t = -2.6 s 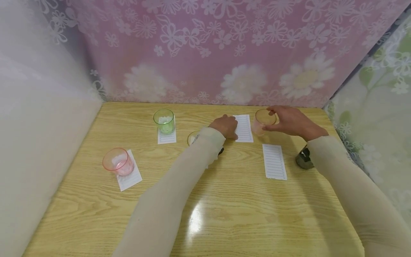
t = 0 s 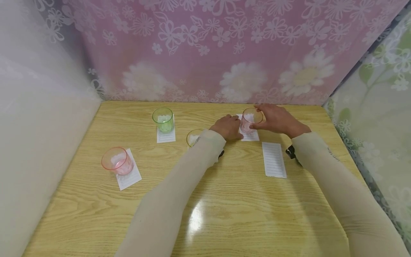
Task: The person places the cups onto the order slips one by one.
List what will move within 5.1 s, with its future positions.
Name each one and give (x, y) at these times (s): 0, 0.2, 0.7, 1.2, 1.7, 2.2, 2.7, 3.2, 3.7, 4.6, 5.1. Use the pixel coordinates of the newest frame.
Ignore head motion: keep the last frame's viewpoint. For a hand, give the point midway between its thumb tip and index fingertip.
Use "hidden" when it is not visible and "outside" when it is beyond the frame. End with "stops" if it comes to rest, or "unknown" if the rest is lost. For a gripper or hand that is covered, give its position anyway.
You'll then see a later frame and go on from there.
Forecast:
left hand: (246, 130) (245, 127) (244, 122) (241, 117) (243, 111) (246, 108) (256, 111) (263, 115) (271, 124) (278, 138) (275, 143)
right hand: (255, 117) (255, 116) (259, 115) (267, 117) (274, 120) (280, 119) (288, 120) (292, 123) (297, 127) (302, 131) (304, 135)

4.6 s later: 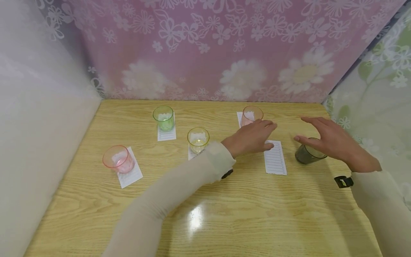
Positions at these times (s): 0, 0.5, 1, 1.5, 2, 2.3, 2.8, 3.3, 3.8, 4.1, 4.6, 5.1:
left hand: (279, 135) (275, 141) (274, 148) (273, 153) (273, 154) stops
right hand: (302, 129) (304, 133) (309, 136) (312, 141) (312, 144) (312, 145) (313, 146) (314, 147) (314, 148) (314, 146) (313, 145) (310, 145)

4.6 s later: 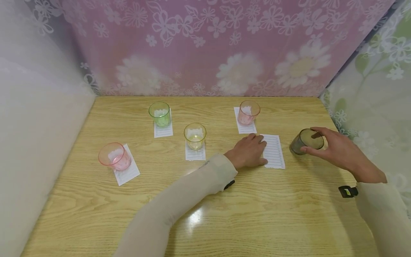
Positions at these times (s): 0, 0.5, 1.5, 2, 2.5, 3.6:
dark gray translucent cup: (306, 142) (304, 142) (300, 143) (297, 143) (292, 143) (288, 144)
left hand: (269, 153) (269, 153) (271, 153) (273, 153) (276, 153) (275, 148)
right hand: (309, 140) (307, 139) (303, 141) (300, 141) (295, 140) (291, 136)

